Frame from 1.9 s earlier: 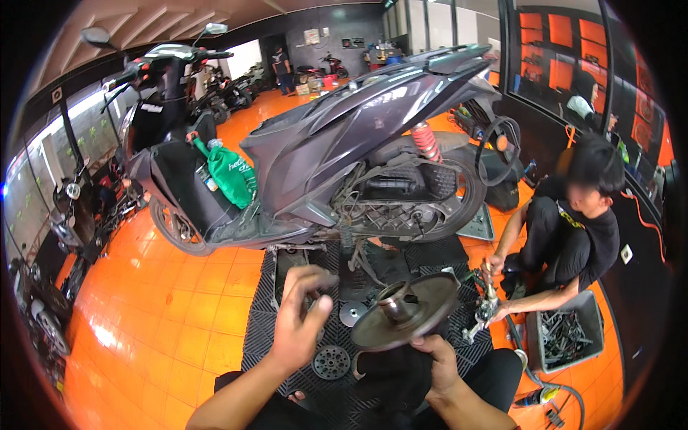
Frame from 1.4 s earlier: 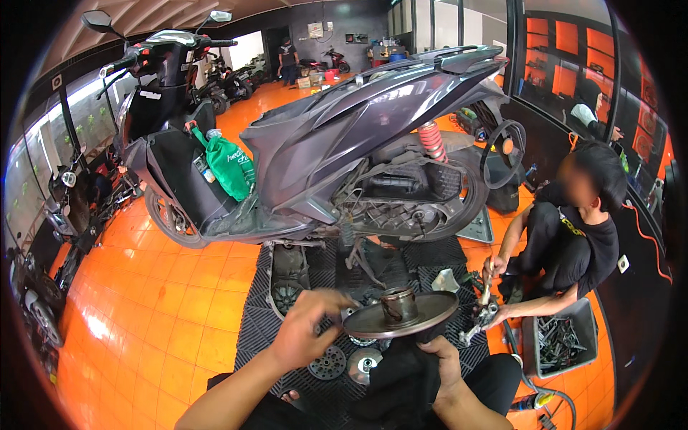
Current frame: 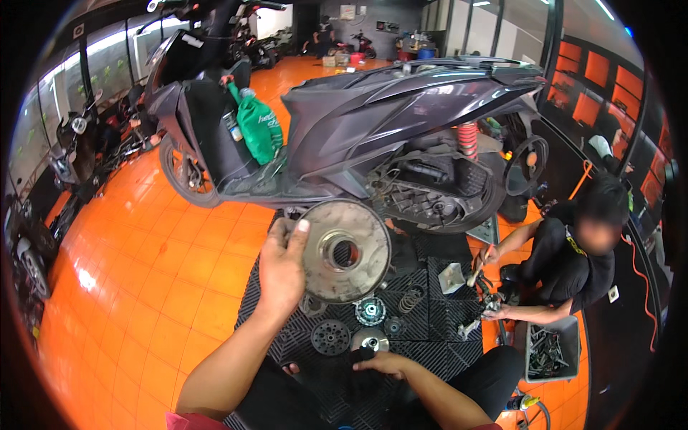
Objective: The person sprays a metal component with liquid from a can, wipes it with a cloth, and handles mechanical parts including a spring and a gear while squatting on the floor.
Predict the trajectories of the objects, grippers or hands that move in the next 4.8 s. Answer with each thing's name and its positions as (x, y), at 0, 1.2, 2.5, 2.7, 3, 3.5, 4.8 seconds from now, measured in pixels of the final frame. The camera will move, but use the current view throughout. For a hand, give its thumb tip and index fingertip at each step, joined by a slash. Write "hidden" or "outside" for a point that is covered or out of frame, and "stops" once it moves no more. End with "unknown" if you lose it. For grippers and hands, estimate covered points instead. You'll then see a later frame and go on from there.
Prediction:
metal pulley half with short hub: (343, 252) (355, 260) (404, 285) (411, 286) (420, 282) (429, 282) (336, 255)
black cloth: (368, 371) (386, 322) (391, 332) (411, 330) (431, 326) (419, 334) (395, 329)
left hand: (305, 216)/(309, 226) (338, 235)/(326, 240) (389, 296)/(392, 282) (383, 294)/(385, 285) (390, 309)/(392, 278) (420, 287)/(421, 266) (321, 246)/(317, 234)
right hand: (355, 361)/(363, 354) (393, 349)/(399, 316) (398, 347)/(406, 351) (447, 322)/(441, 337) (467, 320)/(455, 332) (446, 320)/(439, 340) (406, 356)/(402, 297)

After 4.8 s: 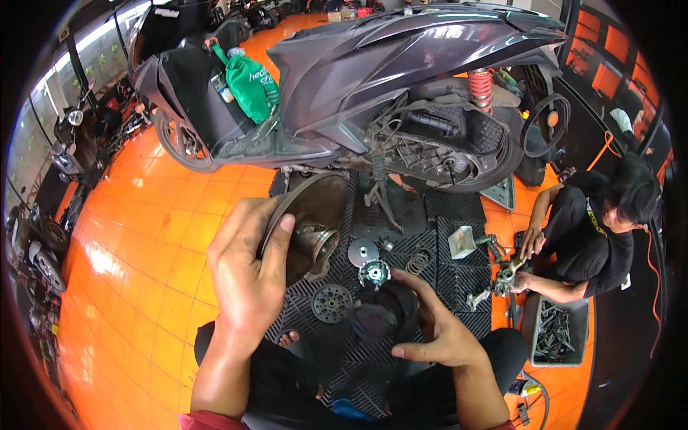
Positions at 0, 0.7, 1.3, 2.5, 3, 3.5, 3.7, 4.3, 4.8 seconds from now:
metal pulley half with short hub: (307, 230) (323, 228) (310, 229) (270, 225) (314, 240) (375, 271) (375, 269) (378, 279) (388, 284)
black cloth: (387, 315) (396, 313) (317, 350) (329, 335) (404, 296) (389, 302) (387, 294) (386, 297) (389, 312)
left hand: (288, 220)/(284, 205) (306, 227)/(303, 212) (292, 219)/(289, 207) (255, 222)/(254, 206) (299, 235)/(297, 221) (374, 267)/(374, 256) (377, 270)/(376, 257) (374, 274)/(375, 262) (385, 286)/(386, 275)
right hand: (397, 348)/(397, 275) (400, 337)/(408, 267) (328, 359)/(322, 335) (362, 332)/(366, 316) (402, 297)/(404, 273) (376, 316)/(386, 277) (374, 312)/(382, 278) (380, 302)/(377, 282) (387, 302)/(396, 299)

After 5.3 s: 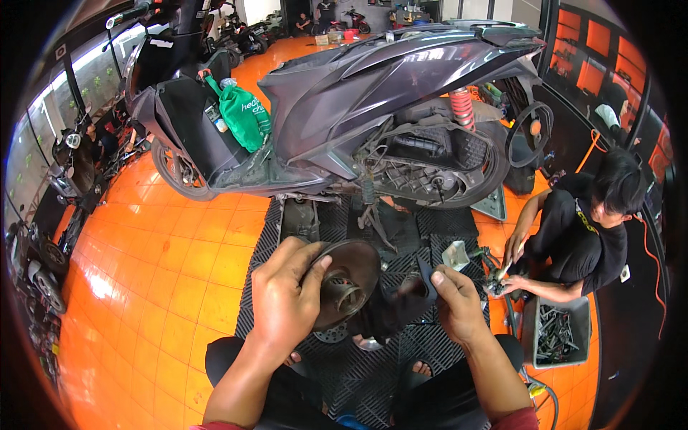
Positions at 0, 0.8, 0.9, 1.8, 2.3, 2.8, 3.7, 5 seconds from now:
metal pulley half with short hub: (342, 285) (376, 315) (378, 315) (391, 302) (387, 300) (390, 298) (344, 284) (378, 290)
black cloth: (400, 304) (393, 329) (391, 326) (396, 336) (384, 347) (386, 345) (417, 320) (395, 325)
left hand: (323, 261)/(319, 249) (376, 308)/(376, 295) (377, 309)/(377, 297) (384, 310)/(384, 296) (377, 309)/(380, 291) (377, 306)/(381, 289) (326, 269)/(323, 255) (363, 290)/(365, 275)
right hand: (424, 280)/(415, 287) (381, 343)/(379, 324) (386, 343)/(380, 324) (392, 326)/(387, 318) (391, 328)/(380, 321) (390, 326)/(384, 320) (417, 303)/(412, 285) (398, 318)/(388, 304)

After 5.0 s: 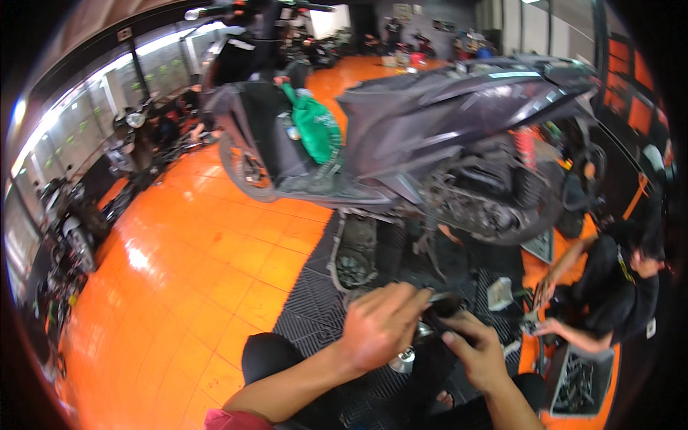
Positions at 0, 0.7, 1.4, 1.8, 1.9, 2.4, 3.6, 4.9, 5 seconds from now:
metal pulley half with short hub: (432, 309) (373, 272) (415, 314) (437, 329) (436, 327) (401, 309) (426, 325) (399, 296) (401, 301)
black cloth: (439, 344) (417, 353) (444, 332) (429, 355) (429, 354) (438, 340) (434, 356) (458, 323) (463, 323)
left hand: (418, 307)/(424, 292) (366, 264)/(365, 249) (406, 308)/(410, 295) (423, 332)/(433, 311) (422, 333)/(430, 313) (398, 282)/(395, 271) (416, 305)/(419, 294) (372, 263)/(374, 262) (377, 269)/(378, 269)
right hand: (443, 338)/(436, 324) (427, 343)/(440, 332) (446, 333)/(442, 325) (420, 358)/(434, 344) (422, 355)/(435, 340) (451, 319)/(445, 314) (437, 329)/(426, 334) (486, 303)/(474, 305) (491, 304)/(478, 305)

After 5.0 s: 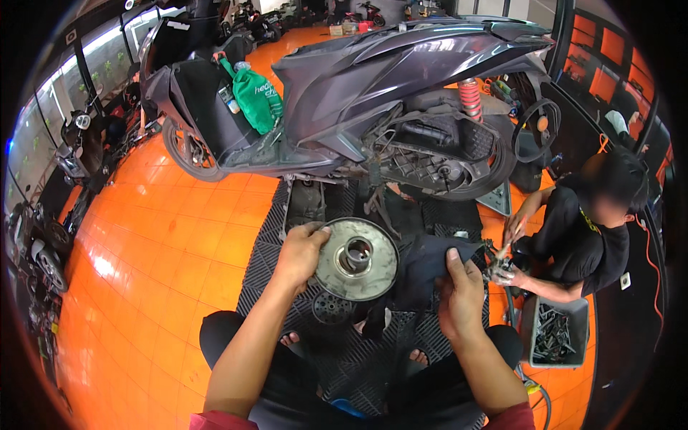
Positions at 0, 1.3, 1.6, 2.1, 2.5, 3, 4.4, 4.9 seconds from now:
metal pulley half with short hub: (356, 259) (372, 275) (366, 250) (371, 280) (400, 281) (342, 221) (349, 253) (349, 253)
black cloth: (423, 276) (392, 288) (431, 277) (399, 289) (359, 335) (546, 294) (433, 392) (438, 378)
left hand: (326, 228)/(329, 228) (355, 278)/(343, 255) (335, 250)/(334, 238) (363, 261)/(375, 269) (372, 239)/(375, 231) (308, 203)/(307, 203) (356, 334)/(348, 337) (357, 323)/(354, 329)
right hand: (449, 254)/(435, 256) (390, 294)/(401, 277) (458, 240)/(459, 246) (391, 302)/(399, 280) (430, 261)/(413, 250) (606, 281)/(608, 260) (443, 398)/(447, 399) (454, 377)/(451, 377)

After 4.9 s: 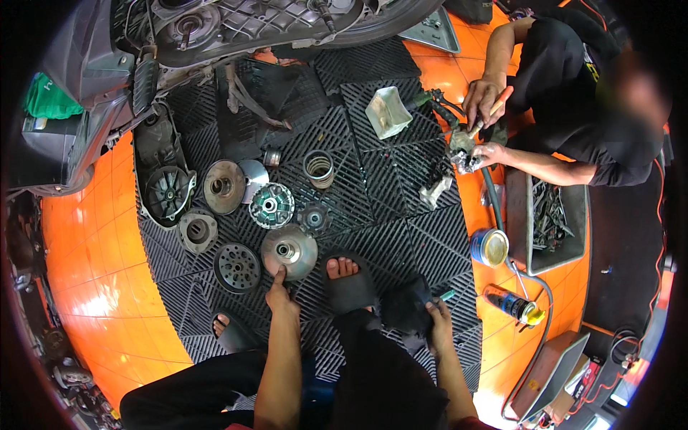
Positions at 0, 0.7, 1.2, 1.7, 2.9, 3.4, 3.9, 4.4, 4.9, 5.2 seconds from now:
black cloth: (409, 307) (266, 231) (287, 213) (345, 304) (367, 261) (306, 238) (356, 296) (406, 298) hidden hidden
metal pulley half with long shaft: (288, 252) (253, 264) (261, 246) (310, 263) (260, 235) (282, 225) (305, 258) (284, 252) hidden hidden
left hand: (281, 266)/(284, 270) (260, 261)/(264, 266) (271, 252)/(268, 269) (316, 281)/(298, 295) (259, 244)/(249, 264) (294, 234)/(286, 258) (309, 283)/(293, 286) (287, 283)/(266, 285) unknown
right hand: (429, 305)/(425, 301) (305, 278)/(276, 255) (300, 254)/(291, 237) (317, 288)/(318, 282) (396, 226)/(373, 229) (307, 251)/(305, 210) (344, 247)/(326, 251) (424, 277)/(409, 268) (396, 317)/(409, 289) (440, 267)/(457, 245)

